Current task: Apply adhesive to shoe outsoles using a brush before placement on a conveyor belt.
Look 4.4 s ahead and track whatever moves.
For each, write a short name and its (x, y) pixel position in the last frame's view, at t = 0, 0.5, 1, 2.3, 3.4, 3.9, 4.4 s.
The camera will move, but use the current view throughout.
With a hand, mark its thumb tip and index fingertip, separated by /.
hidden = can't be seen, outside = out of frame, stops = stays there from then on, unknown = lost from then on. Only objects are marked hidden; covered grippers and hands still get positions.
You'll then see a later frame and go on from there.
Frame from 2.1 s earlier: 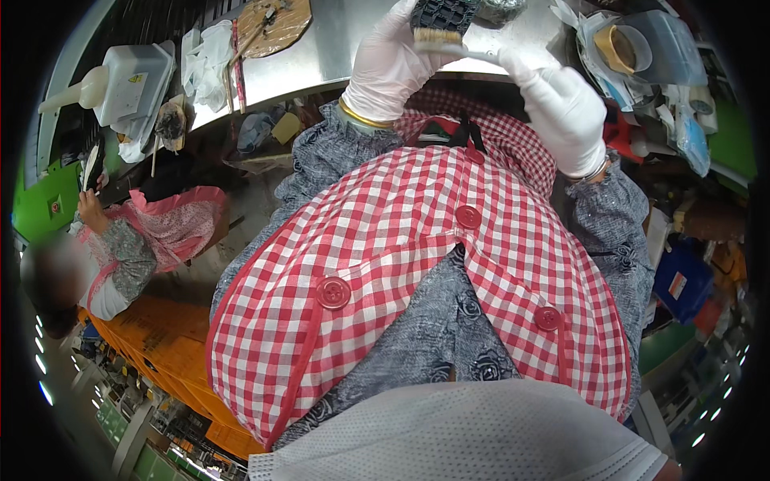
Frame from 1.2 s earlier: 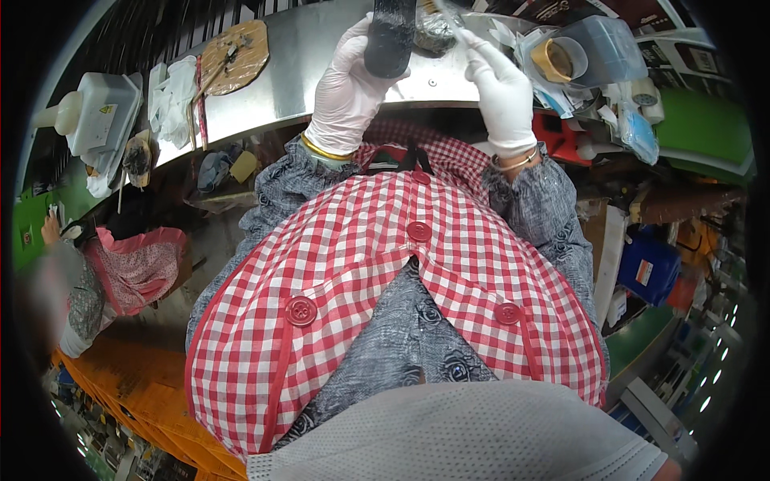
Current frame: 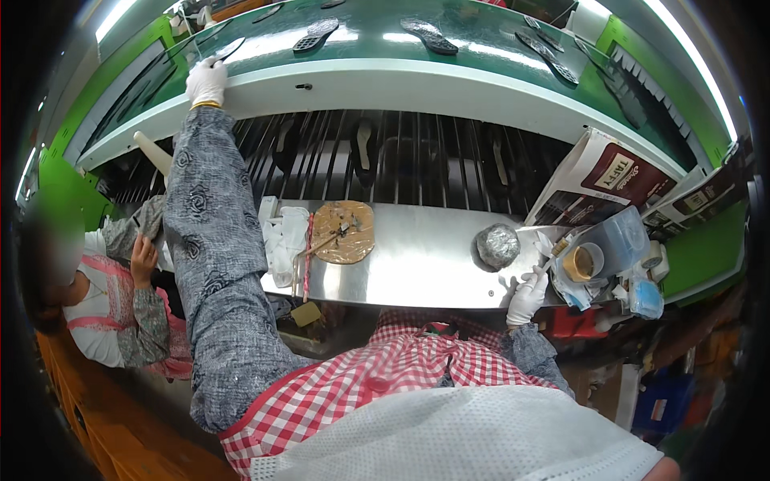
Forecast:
black shoe outsole: (227, 51) (214, 48) (207, 53) (478, 252) stops
white-handled adhesive brush: (547, 263) (550, 265) (546, 267) (568, 258) (591, 268) (589, 267) (594, 261)
left hand: (216, 53)/(212, 52) (202, 65)/(189, 66) (197, 69)/(183, 73) (457, 290)/(454, 265) (455, 270)/(476, 272) (452, 276)/(471, 272) (451, 279)/(468, 270)
right hand: (527, 271)/(529, 260) (535, 279)/(536, 269) (534, 282)/(535, 272) (552, 277)/(548, 267) (581, 288)/(576, 277) (592, 288)/(590, 272) (603, 281)/(601, 268)

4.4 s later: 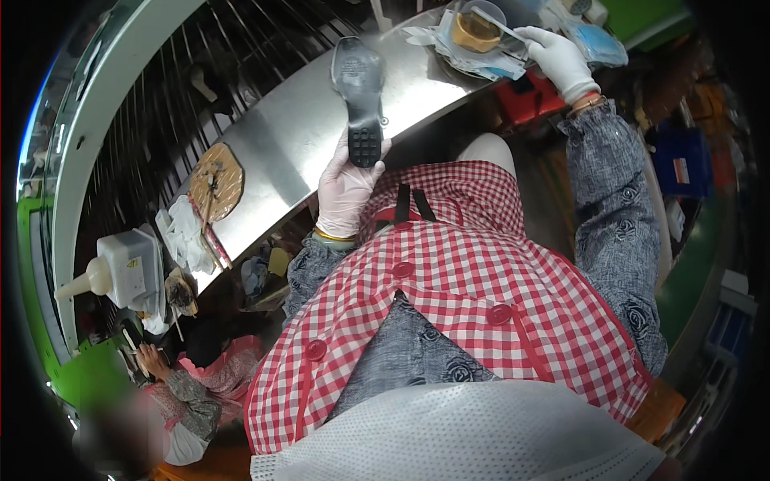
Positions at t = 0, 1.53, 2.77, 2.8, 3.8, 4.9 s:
black shoe outsole: (361, 99) (364, 119) (370, 120) (371, 121) (372, 121) (378, 108)
white-handled adhesive brush: (503, 28) (392, 95) (400, 103) (400, 102) (399, 66) (391, 115)
left hand: (341, 147)/(355, 125) (347, 153)/(361, 127) (358, 152)/(373, 127) (358, 153)/(372, 128) (345, 168)/(363, 145) (368, 154)/(379, 127)
right hand: (531, 42)/(519, 31) (436, 100)/(412, 89) (424, 116)/(414, 103) (425, 109)/(416, 97) (429, 62)/(417, 53) (428, 111)/(405, 96)

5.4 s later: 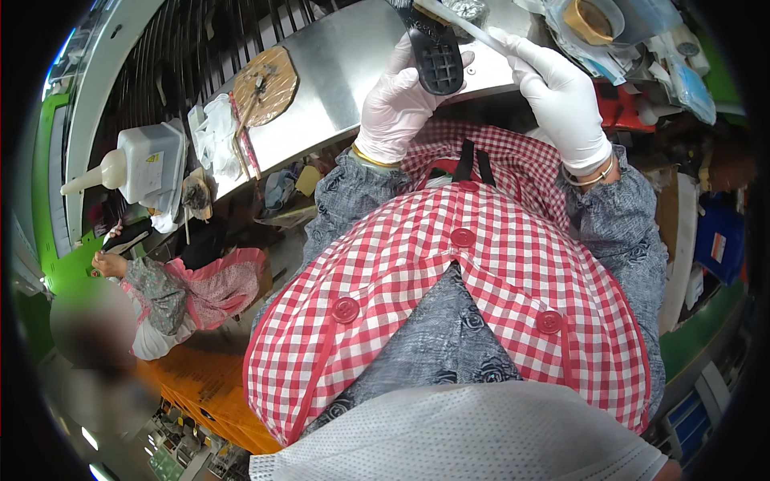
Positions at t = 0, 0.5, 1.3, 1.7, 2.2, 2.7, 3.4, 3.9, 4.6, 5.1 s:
black shoe outsole: (430, 36) (415, 43) (387, 32) (387, 40) (385, 48) (380, 42) (365, 23) (97, 51) hidden hidden
white-handled adhesive brush: (467, 25) (441, 34) (440, 35) (402, 110) (413, 105) (409, 67) (386, 46) outside (544, 26) (650, 51)
left hand: (413, 70)/(423, 26) (404, 86)/(408, 37) (378, 73)/(374, 30) (359, 69)/(373, 39) (344, 68)/(364, 40) (354, 64)/(350, 34) (322, 75)/(342, 38) (77, 76)/(86, 50) (417, 70)/(426, 60) (406, 61)/(413, 51)
right hand: (516, 67)/(501, 41) (500, 77)/(479, 50) (490, 75)/(475, 48) (491, 114)/(462, 87) (493, 111)/(473, 88) (477, 94)/(465, 73) (519, 84)/(506, 56) (512, 39)/(505, 18) (524, 48)/(518, 36) (628, 56)/(628, 36)

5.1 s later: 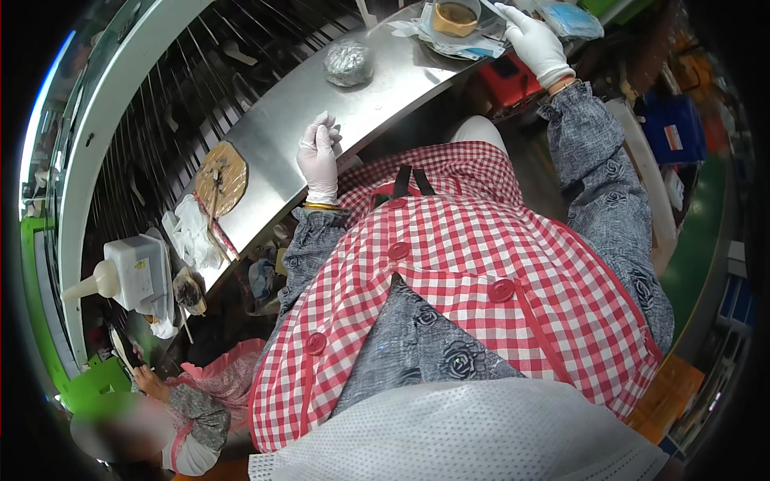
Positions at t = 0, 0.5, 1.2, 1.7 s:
white-handled adhesive brush: (491, 7) (462, 16) (476, 25) (476, 25)
left hand: (323, 126)/(326, 115) (323, 131)/(325, 121) (301, 140)/(301, 129) (292, 158)/(284, 141)
right hand: (505, 26)/(498, 8) (482, 29)/(472, 22) (518, 47)/(512, 46) (471, 44)/(465, 45)

